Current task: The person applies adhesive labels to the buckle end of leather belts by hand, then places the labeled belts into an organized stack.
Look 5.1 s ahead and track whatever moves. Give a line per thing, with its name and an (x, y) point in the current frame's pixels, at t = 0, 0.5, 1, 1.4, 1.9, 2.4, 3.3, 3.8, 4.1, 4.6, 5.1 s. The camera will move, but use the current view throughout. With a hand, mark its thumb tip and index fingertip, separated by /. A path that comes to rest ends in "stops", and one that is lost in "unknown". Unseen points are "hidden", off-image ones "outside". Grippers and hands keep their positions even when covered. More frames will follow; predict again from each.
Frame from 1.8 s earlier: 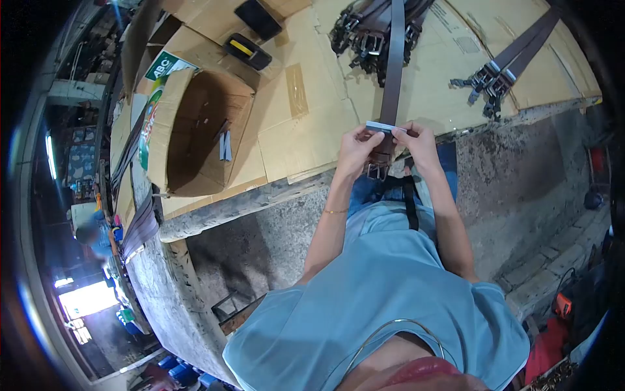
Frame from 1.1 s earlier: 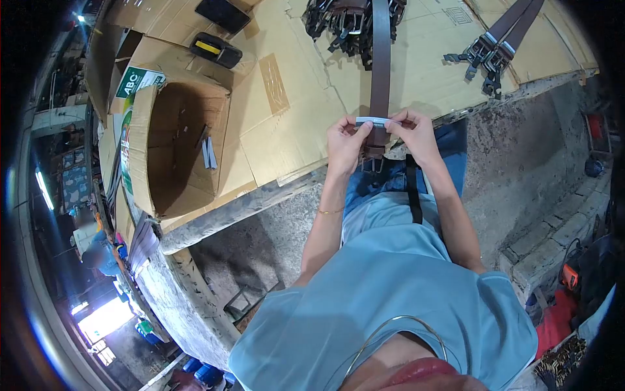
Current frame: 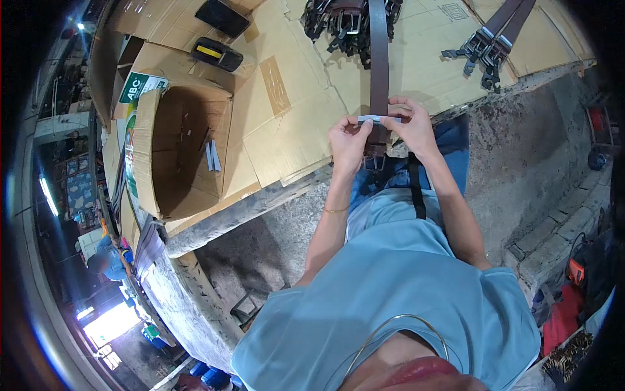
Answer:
brown leather belt with buckle: (379, 66) (380, 64) (384, 61) (387, 61) (389, 61) (387, 56) (403, 54) (422, 54) stops
small silver-blue label strip: (377, 119) (379, 118) (386, 118) (387, 117) (389, 117) (388, 114) (396, 115) (415, 108) stops
left hand: (369, 122)/(365, 123) (371, 120)/(362, 115) (377, 124)/(376, 120) (375, 117)/(365, 109) (381, 119)/(376, 109) (382, 117)/(380, 107) (395, 119)/(388, 106) (392, 126)/(381, 108) (411, 112)/(411, 110) stops
right hand: (382, 121)/(388, 104) (383, 120)/(388, 107) (387, 119)/(390, 106) (391, 119)/(393, 106) (395, 120)/(393, 105) (399, 120)/(406, 114) (405, 118)/(407, 116) (419, 109)/(416, 110) (422, 110)/(418, 110) (423, 114)/(428, 98) (424, 115)/(422, 108)

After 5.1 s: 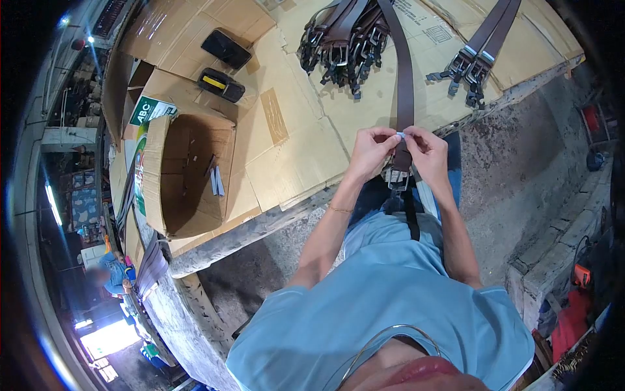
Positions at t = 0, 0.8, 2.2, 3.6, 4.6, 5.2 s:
brown leather belt with buckle: (405, 80) (407, 81) (352, 20) (379, 26) (379, 40) (392, 90)
left hand: (399, 138)/(399, 137) (401, 137)/(399, 137) (408, 135)/(414, 113) (429, 132)/(428, 104) (414, 132)/(413, 113) (409, 128)/(400, 111)
right hand: (409, 138)/(407, 131) (414, 139)/(416, 126) (222, 85)/(229, 84) (231, 90)/(224, 89) (258, 74)/(260, 71) (432, 141)/(428, 137)

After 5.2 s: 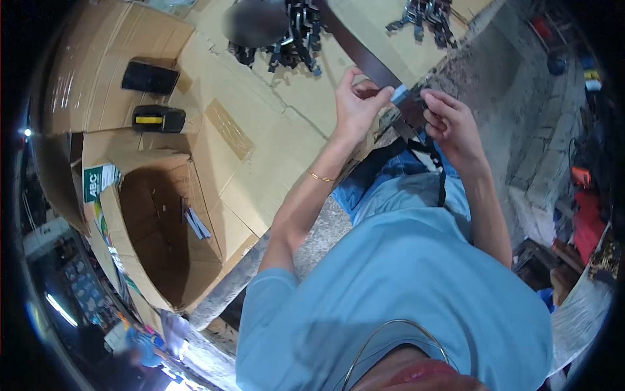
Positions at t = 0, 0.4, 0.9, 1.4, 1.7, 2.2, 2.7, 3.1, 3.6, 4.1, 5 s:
brown leather belt with buckle: (359, 53) (353, 54) (353, 55) (353, 53) (352, 53) (351, 53) (353, 51) (357, 53) (353, 38) (365, 35) (363, 42)
small silver-blue label strip: (398, 94) (396, 92) (394, 92) (394, 90) (394, 90) (393, 89) (396, 93) (399, 95) (399, 98) (407, 103) (394, 110)
left hand: (393, 90)/(375, 73) (388, 88)/(366, 77) (388, 88)/(363, 75) (387, 88)/(365, 77) (388, 88)/(365, 77) (386, 87)/(365, 77) (388, 88)/(367, 73) (392, 90)/(374, 73) (391, 92)/(374, 74) (403, 103)/(387, 80) (377, 137)/(400, 123)
right hand: (430, 99)/(420, 95) (406, 89)/(402, 89) (403, 89)/(399, 89) (400, 89)/(398, 88) (400, 89)/(398, 87) (399, 88)/(399, 88) (410, 84)/(411, 82) (404, 94)/(403, 92) (402, 99)/(401, 99) (410, 106)/(409, 105) (372, 63)/(359, 63)

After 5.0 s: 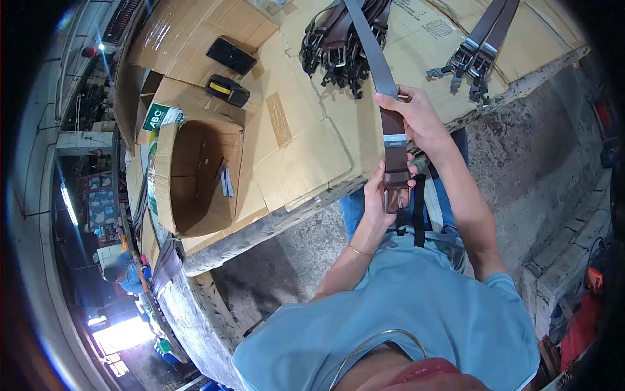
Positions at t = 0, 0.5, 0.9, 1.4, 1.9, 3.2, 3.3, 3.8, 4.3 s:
brown leather belt with buckle: (383, 80) (390, 75) (391, 71) (406, 61) (400, 56) (402, 48) (402, 50) (400, 57) (396, 65)
small silver-blue label strip: (394, 140) (402, 135) (399, 129) (406, 122) (404, 122) (408, 119) (408, 120) (404, 131) (400, 133)
left hand: (376, 158)/(402, 154) (381, 153)/(409, 152) (373, 147)/(402, 146) (385, 117)/(416, 121) (389, 119)/(410, 118) (393, 113)/(411, 112) (392, 114)/(413, 116) (386, 125)/(413, 130) (380, 123)/(411, 127)
right hand: (379, 97)/(377, 96) (383, 91)/(382, 91) (385, 83)/(384, 84) (401, 77)/(397, 70) (398, 77)/(396, 72) (397, 73)/(398, 67) (397, 72)/(399, 66) (390, 75)/(389, 63) (384, 76)/(387, 70)

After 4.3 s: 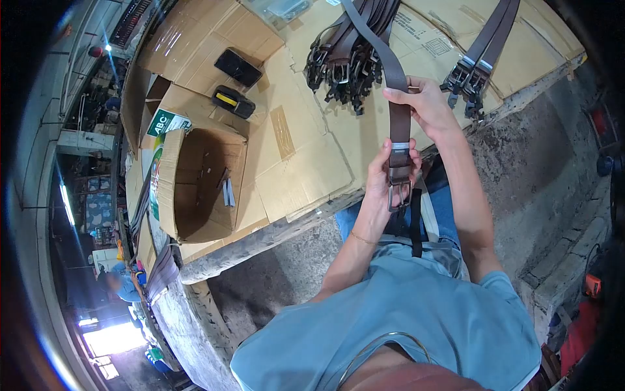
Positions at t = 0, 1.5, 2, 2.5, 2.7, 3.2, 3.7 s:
brown leather belt with buckle: (396, 83) (354, 112) (432, 54) (477, 26) (479, 37) stops
small silver-blue label strip: (399, 147) (353, 206) (394, 152) (423, 109) (431, 103) (457, 75) (465, 64)
left hand: (381, 138)/(410, 141) (353, 204)/(362, 207) unknown
right hand: (385, 93)/(388, 87) (348, 21)/(337, 27) unknown

